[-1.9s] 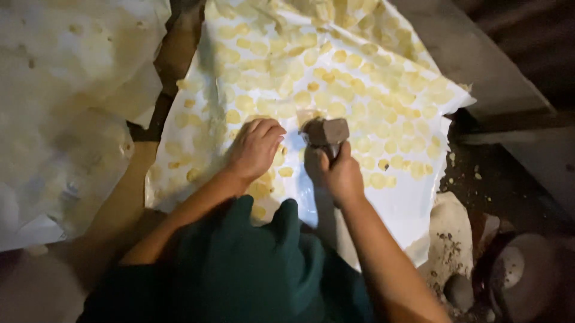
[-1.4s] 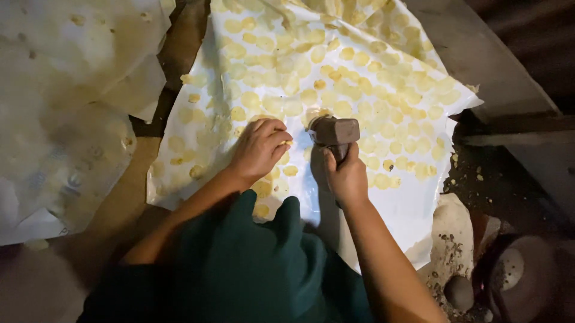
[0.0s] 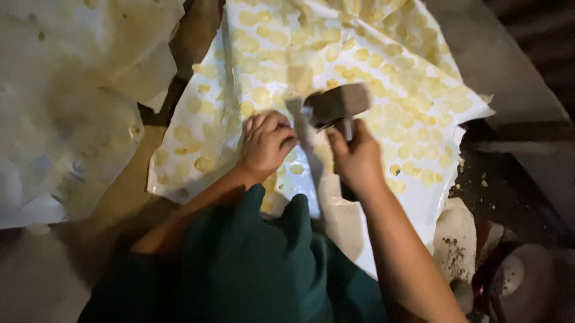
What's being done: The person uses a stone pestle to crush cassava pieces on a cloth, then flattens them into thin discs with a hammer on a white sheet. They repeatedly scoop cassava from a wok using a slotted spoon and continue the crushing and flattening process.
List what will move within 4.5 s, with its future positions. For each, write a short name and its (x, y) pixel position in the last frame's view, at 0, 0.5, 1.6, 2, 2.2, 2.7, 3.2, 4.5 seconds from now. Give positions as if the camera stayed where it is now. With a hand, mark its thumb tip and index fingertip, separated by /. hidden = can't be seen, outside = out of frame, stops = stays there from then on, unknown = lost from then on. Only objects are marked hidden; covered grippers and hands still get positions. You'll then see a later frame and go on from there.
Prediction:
metal hammer with dark handle: (341, 115) (316, 146) (369, 208) (368, 205) (368, 207) (366, 207) (366, 222) (392, 206)
left hand: (298, 141)/(293, 136) (276, 130)/(284, 122) (281, 123)/(283, 106) (289, 145)/(294, 141) (274, 124)/(277, 123) (271, 121)/(273, 117) (268, 115)/(269, 113) (340, 160)/(344, 161)
right hand: (330, 131)/(341, 135) (311, 165)/(327, 158) (356, 217)/(373, 223) (356, 216)/(371, 220) (355, 216)/(372, 221) (354, 218)/(370, 224) (355, 233)/(372, 240) (371, 211)/(373, 220)

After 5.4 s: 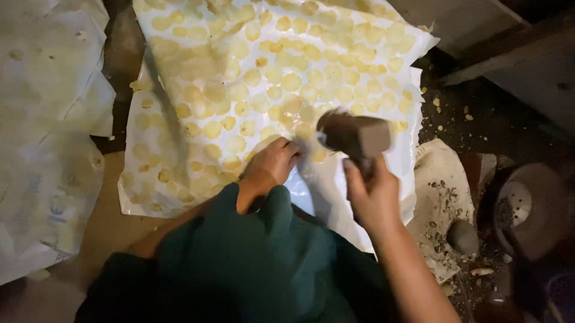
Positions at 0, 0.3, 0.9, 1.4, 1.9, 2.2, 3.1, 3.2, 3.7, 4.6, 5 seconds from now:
metal hammer with dark handle: (358, 144) (311, 166) (308, 161) (309, 163) (274, 159) (278, 145) (335, 151) (334, 153) (340, 163) stops
white plastic sheet with yellow discs: (280, 97) (280, 97) (280, 97) (280, 97) (280, 97) (280, 97) (267, 75) (267, 73) (307, 83) stops
left hand: (297, 159)/(298, 152) (269, 128)/(272, 129) (239, 111)/(250, 109) (247, 149)/(252, 145) (229, 144)/(234, 131) (214, 126)/(212, 112) (268, 64)/(256, 33) (268, 64)/(256, 33) (316, 102)/(319, 55) (449, 251)/(438, 241) (428, 208)/(425, 208)
right hand: (345, 168)/(358, 174) (313, 182)/(326, 171) (306, 177)/(323, 174) (306, 180)/(322, 175) (279, 180)/(295, 168) (276, 168)/(295, 159) (334, 172)/(348, 158) (332, 173)/(346, 162) (390, 183)/(392, 173) (527, 262)/(533, 267) (481, 199)/(488, 201)

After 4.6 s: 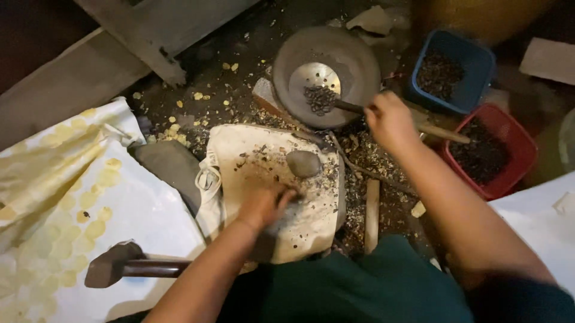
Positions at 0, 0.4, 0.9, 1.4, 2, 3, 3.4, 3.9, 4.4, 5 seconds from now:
round gray stone pestle: (304, 163) (304, 163) (304, 163) (309, 164) (296, 182) (293, 179) (289, 185) (285, 181) (254, 191) (273, 181)
left hand: (295, 195)/(288, 193) (263, 176)/(265, 176) (260, 163)/(280, 156) (278, 196)/(278, 185) (271, 193)/(267, 187) (267, 193)/(264, 185) (271, 191)/(266, 183) (262, 189)/(258, 186) (244, 196)/(243, 183) (259, 196)/(251, 189)
right hand: (365, 114)/(372, 111) (307, 102)/(317, 93) (297, 135)/(294, 128) (302, 170)/(306, 154) (296, 194)/(289, 175) (287, 187)/(289, 168) (288, 199)/(287, 178) (279, 192)/(280, 171) (262, 200)/(253, 181) (272, 195)/(271, 174)

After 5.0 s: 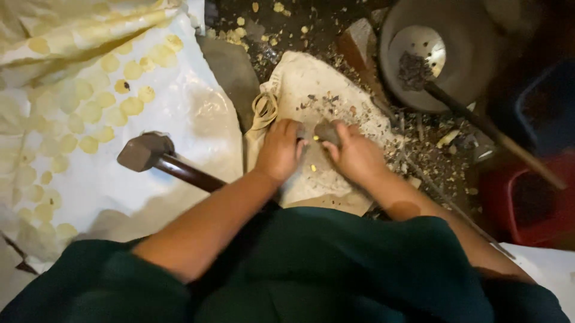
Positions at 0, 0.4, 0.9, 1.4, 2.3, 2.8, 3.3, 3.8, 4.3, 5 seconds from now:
metal hammer with dark handle: (164, 161) (164, 161) (164, 161) (164, 161) (164, 161) (164, 161) (157, 159) (169, 117) (162, 117) (72, 77)
round gray stone pestle: (329, 134) (347, 137) (345, 136) (345, 136) (344, 138) stops
left hand: (310, 143)/(304, 131) (295, 280)/(310, 253) (307, 299)/(313, 287) (301, 274)/(331, 275) (298, 147)/(298, 144) (294, 119)/(298, 139) outside/(19, 127) (156, 120)/(152, 118) (130, 143)/(119, 135) (129, 129)/(102, 109)
right hand: (327, 148)/(333, 126) (340, 163)/(339, 130) (344, 167)/(344, 138) (344, 160)/(346, 140) (315, 139)/(312, 126) (341, 115)/(335, 100) (172, 175)/(183, 147) (177, 136)/(195, 119) (169, 128)/(185, 113) (99, 99)/(117, 99)

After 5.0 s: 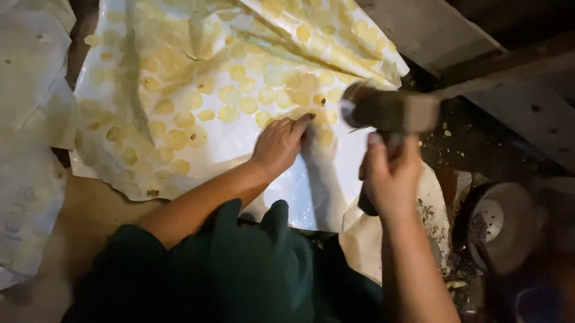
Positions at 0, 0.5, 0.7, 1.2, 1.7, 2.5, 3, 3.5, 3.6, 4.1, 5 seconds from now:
metal hammer with dark handle: (388, 121) (327, 127) (340, 125) (396, 128) (312, 128) (304, 169) stops
long-handled slotted spoon: (483, 240) (483, 240) (483, 240) (483, 240) (483, 240) (483, 240) (472, 259) (485, 272) (490, 269) (496, 264) (461, 255)
batch of dark roasted pieces: (477, 229) (477, 229) (477, 229) (477, 229) (477, 229) (477, 229) (468, 223) (481, 238) (488, 236) (502, 228) (417, 226)
left hand: (302, 137)/(307, 114) (265, 145)/(267, 138) (266, 144)/(265, 138) (287, 139)/(281, 135) (257, 131)/(257, 127) (237, 127)/(242, 129) (379, 211)/(376, 201) (402, 209)/(402, 205) (413, 217)/(417, 205) (400, 245)/(406, 220) (397, 245)/(412, 209)
right hand: (370, 136)/(376, 143) (319, 148)/(336, 147) (323, 145)/(340, 142) (342, 141)/(348, 144) (305, 146)/(322, 146) (404, 238)/(405, 237) (492, 322)/(483, 320) outside outside/(512, 320) outside/(518, 320) outside

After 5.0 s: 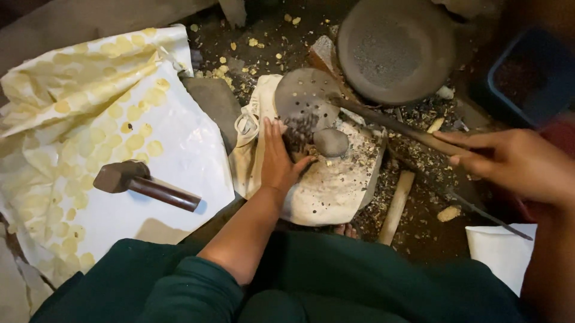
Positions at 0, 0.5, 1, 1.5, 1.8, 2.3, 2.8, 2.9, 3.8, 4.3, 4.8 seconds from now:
long-handled slotted spoon: (364, 112) (381, 98) outside outside outside (533, 209) (545, 214) (544, 212) (446, 76) (404, 84) (410, 78)
batch of dark roasted pieces: (301, 128) (298, 141) stops
scoop of dark raw pieces: hidden hidden hidden hidden hidden (540, 164) (564, 169) (565, 165) (393, 47) (373, 45) (372, 61)
left hand: (312, 156)/(276, 122) (309, 152)/(281, 124) (311, 154)/(288, 125) stops
right hand: (460, 162)/(443, 137) (475, 145)/(464, 122) outside outside outside (511, 243)/(518, 240) (536, 256)/(532, 251) (537, 255)/(534, 249) (459, 141)/(467, 125) (433, 139)/(434, 128) (429, 158)/(434, 136)

